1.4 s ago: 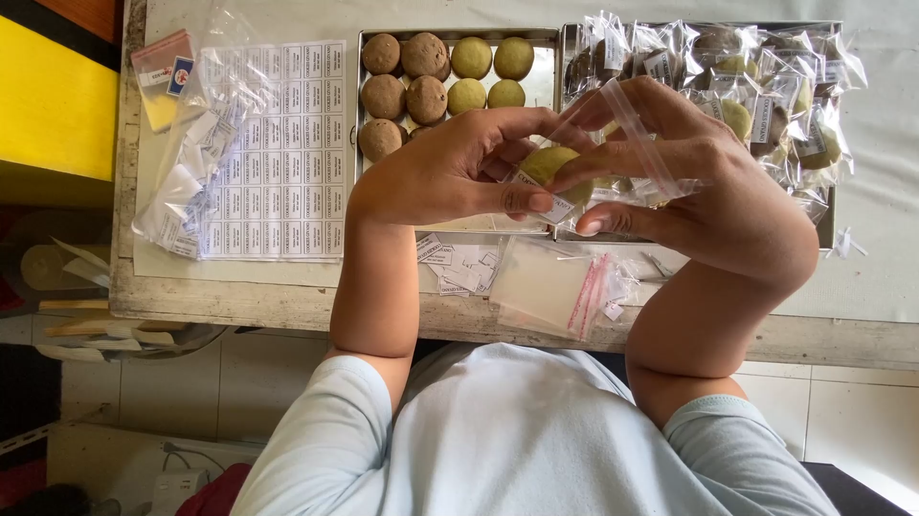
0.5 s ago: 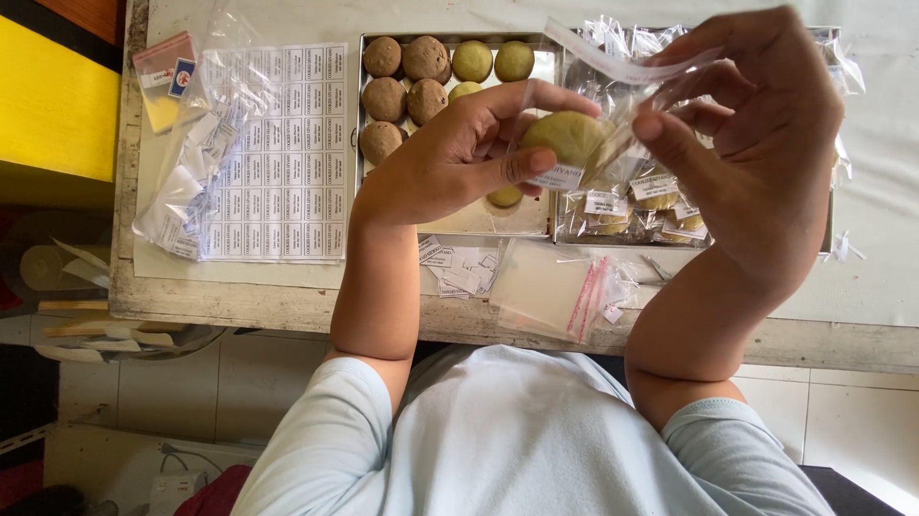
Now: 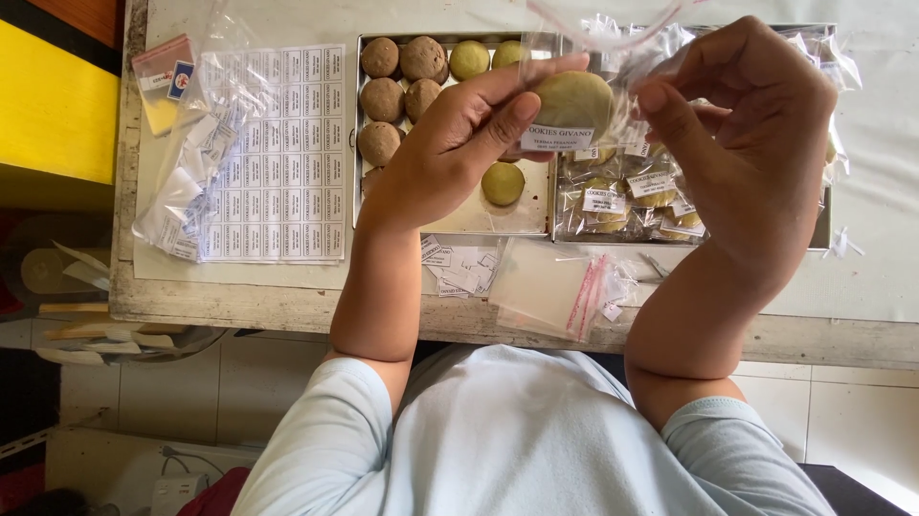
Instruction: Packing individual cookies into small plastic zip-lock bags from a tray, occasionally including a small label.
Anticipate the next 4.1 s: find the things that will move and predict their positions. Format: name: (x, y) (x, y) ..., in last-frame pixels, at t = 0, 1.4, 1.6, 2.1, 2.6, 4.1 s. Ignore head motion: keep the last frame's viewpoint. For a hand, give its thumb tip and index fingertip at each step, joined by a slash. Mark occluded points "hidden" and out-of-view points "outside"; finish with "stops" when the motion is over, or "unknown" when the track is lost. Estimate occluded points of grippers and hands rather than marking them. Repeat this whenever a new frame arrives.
left hand: (539, 102)/(583, 59) (531, 73)/(513, 11) (520, 71)/(490, 18) (520, 89)/(511, 107) (540, 94)/(531, 57) (527, 82)/(521, 92)
right hand: (633, 78)/(674, 88) (664, 34)/(721, 61) (674, 91)/(652, 65) (653, 55)/(674, 40) (638, 66)/(678, 55) (625, 63)/(649, 83)

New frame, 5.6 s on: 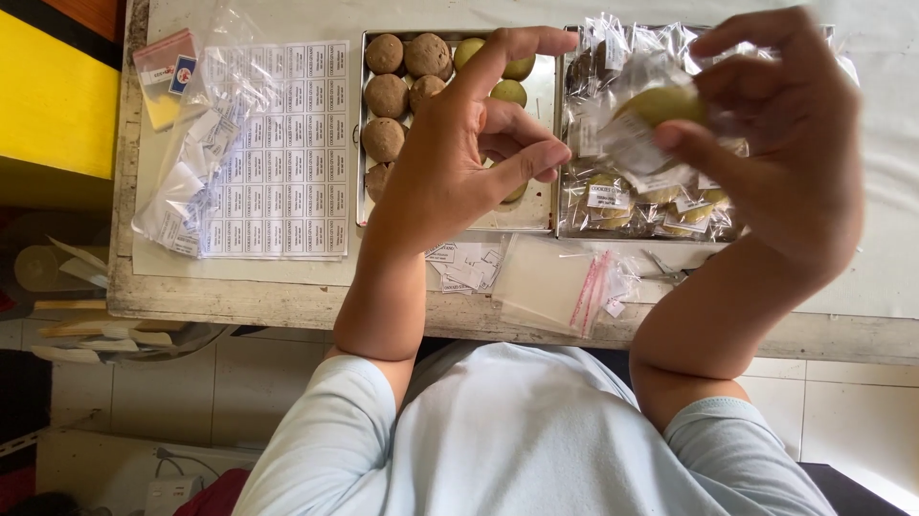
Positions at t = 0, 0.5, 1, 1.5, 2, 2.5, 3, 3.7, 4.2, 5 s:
green cookie in labeled clear bag: (655, 122) (660, 167) stops
small clear plastic bag: hidden hidden hidden hidden hidden hidden hidden (557, 266) (554, 263) (561, 226)
left hand: (573, 155)/(568, 55) (530, 116)/(528, 42) (523, 113)/(527, 64) (520, 108)/(520, 61) (518, 109)/(522, 64) (514, 114)/(518, 69) (514, 122)/(517, 71) (537, 146)/(542, 88) (540, 177)/(549, 114) (556, 201)/(596, 145)
right hand: (646, 137)/(701, 56) (658, 158)/(656, 139) (645, 159)/(649, 132) (540, 278)/(555, 257) (539, 284)/(538, 243) (543, 272)/(534, 243) (550, 266)/(541, 245) (584, 225)/(576, 229) (557, 246)/(558, 244) (557, 194)/(565, 180)

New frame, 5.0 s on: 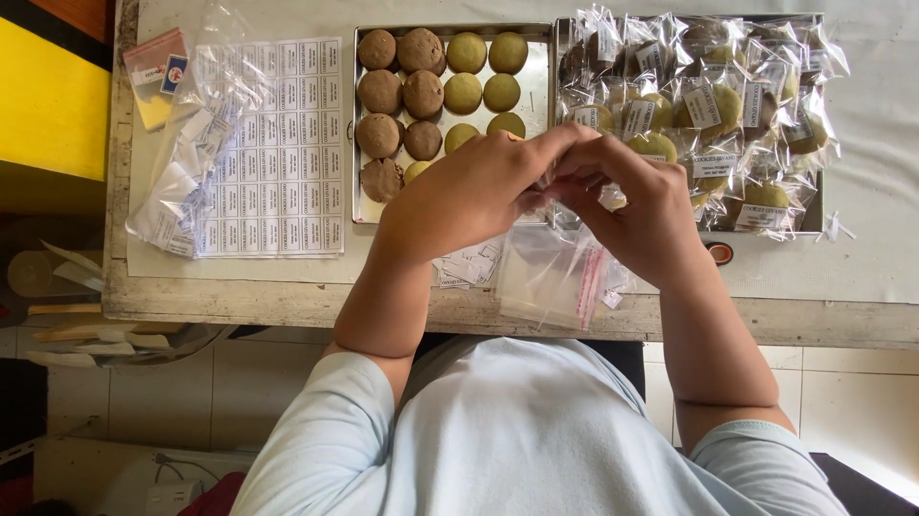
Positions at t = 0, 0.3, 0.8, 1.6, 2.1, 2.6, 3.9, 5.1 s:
round green cookie: (510, 170) (510, 170) (510, 170) (496, 174) (537, 90) (614, 23) (693, 20) (659, 12)
small clear plastic bag: (557, 218) (545, 198) (509, 103) (486, 85) (491, 79) (504, 66) (513, 78) (502, 72)
left hand: (552, 194)/(590, 136) (525, 196)/(576, 143) (480, 119)/(456, 67) (480, 101)/(443, 33) (479, 89)/(445, 29) (493, 85)/(466, 30) (495, 96)/(480, 45) (488, 91)/(469, 39)
right hand: (552, 186)/(559, 172) (554, 266)/(553, 205) (564, 293)/(558, 285) (502, 197)/(501, 158) (526, 131)/(529, 75) (605, 44)/outside (672, 33)/outside (613, 55)/outside

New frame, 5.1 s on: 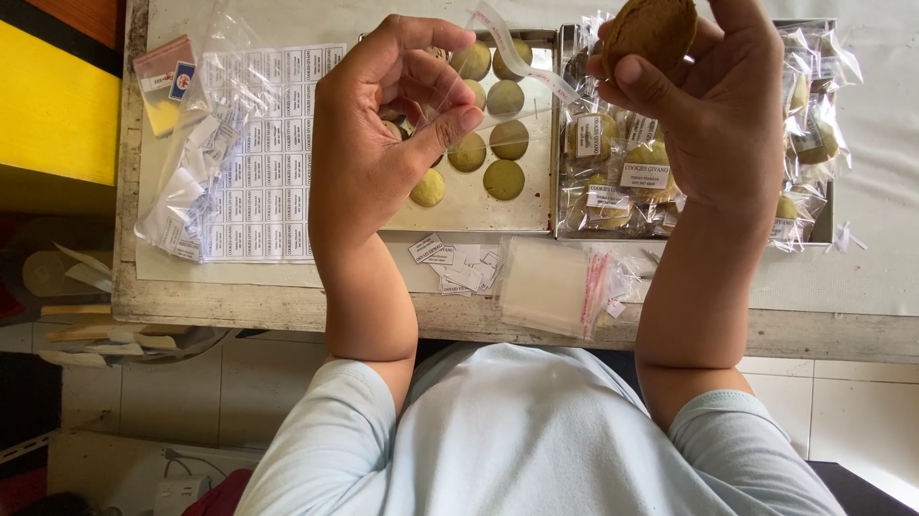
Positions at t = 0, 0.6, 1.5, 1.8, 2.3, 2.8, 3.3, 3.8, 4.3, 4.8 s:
round green cookie: (650, 34) (637, 47) (579, 104) (570, 108) (550, 127) (522, 134) (517, 134) (527, 145) (547, 132) (530, 97)
small clear plastic bag: (498, 86) (499, 82) (527, 109) (525, 112) (535, 127) (537, 112) (537, 103) (536, 126) (572, 116) (516, 98)
left hand: (484, 105)/(464, 53) (486, 102)/(466, 52) (532, 130)/(529, 83) (532, 119)/(529, 77) (565, 156)/(559, 88) (543, 123)/(536, 55) (527, 106)/(516, 39) (538, 113)/(532, 61) (516, 182)/(505, 102) (541, 126)/(535, 82)
right hand: (613, 66)/outside (591, 106)/(630, 1) (563, 101)/(588, 77) (584, 123)/(585, 77) (555, 130)/(577, 87) (594, 102)/(640, 44) (564, 122)/(634, 51) (562, 125)/(577, 115) (586, 99)/(597, 94) (602, 161)/(592, 76)

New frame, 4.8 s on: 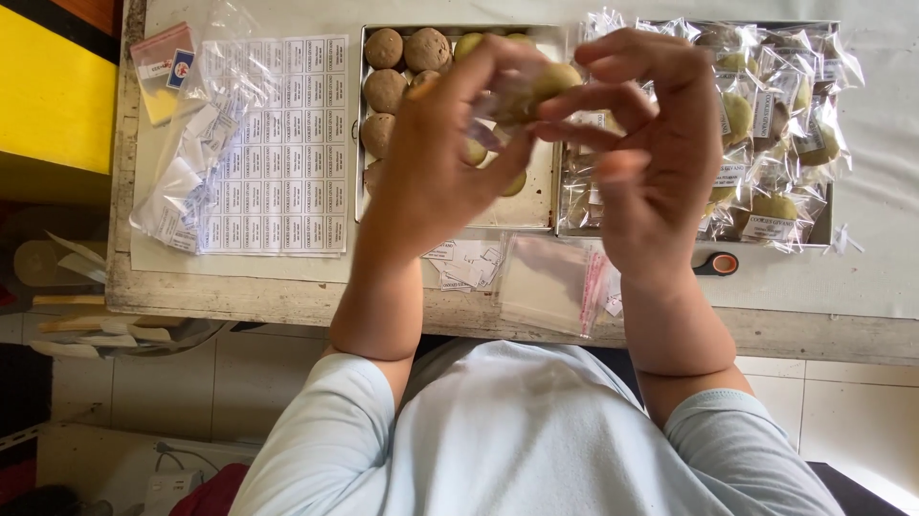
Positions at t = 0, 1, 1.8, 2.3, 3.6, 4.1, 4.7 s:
round green cookie: (543, 92) (396, 48) (507, 103) (583, 178) (582, 182) (595, 177) (589, 116)
small clear plastic bag: (528, 92) (379, 45) (488, 97) (578, 167) (614, 153) (623, 151) (596, 101)
small white printed label: hidden hidden (622, 51) (646, 119) (596, 176) (590, 197) (580, 145)
left hand: (551, 122)/(547, 77) (400, 81)/(367, 15) (505, 132)/(510, 75) (573, 201)/(603, 162) (580, 199)/(619, 144) (565, 166)/(624, 133) (563, 94)/(611, 79)
right hand: (618, 157)/(607, 72) (444, 236)/(423, 253) (639, 59)/(651, 37) (665, 131)/(682, 89) (795, 129)/(621, 148) (730, 182)/(664, 61) (635, 87)/(675, 87)

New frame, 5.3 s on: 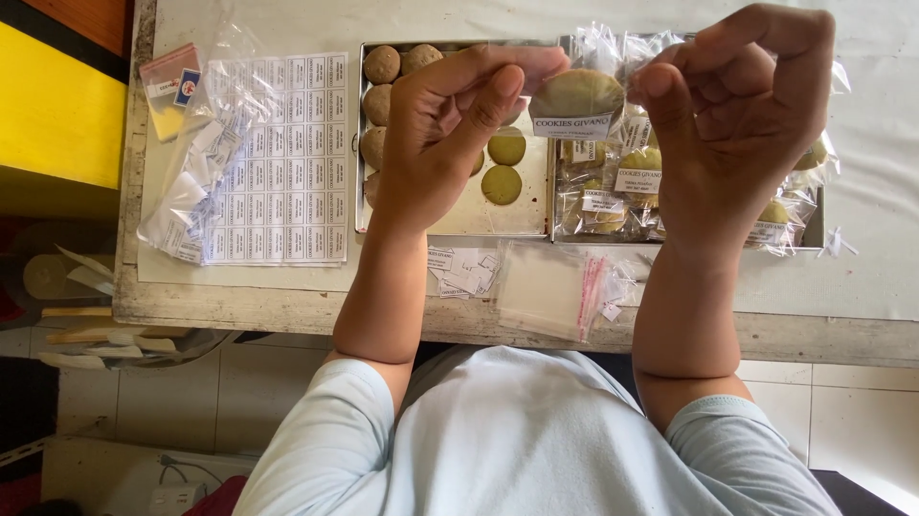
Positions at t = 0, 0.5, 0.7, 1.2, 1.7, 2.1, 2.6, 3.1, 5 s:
round green cookie: (577, 100) (576, 107) (578, 102) (579, 100) (574, 98) (566, 112) (584, 106) (584, 99) (715, 28)
small clear plastic bag: (577, 93) (574, 97) (577, 92) (577, 93) (571, 98) (566, 113) (581, 109) (580, 102) (715, 34)
small white printed label: (570, 126) (573, 131) (576, 126) (577, 121) (574, 119) (563, 139) (584, 133) (582, 123) (712, 41)
left hand: (517, 79)/(552, 59) (508, 80)/(492, 71) (515, 79)/(525, 55) (513, 79)/(526, 52) (515, 79)/(526, 77) (517, 83)/(514, 102) (573, 149)/(522, 19) (571, 144)/(546, 30) (550, 134)/(532, 23)
right hand: (643, 56)/(709, 59) (613, 75)/(645, 71) (616, 69)/(649, 60) (618, 59)/(638, 51) (624, 55)/(627, 65) (619, 74)/(624, 92) (667, 49)/(643, 71) (649, 57)/(714, 40) (701, 25)/(687, 12)

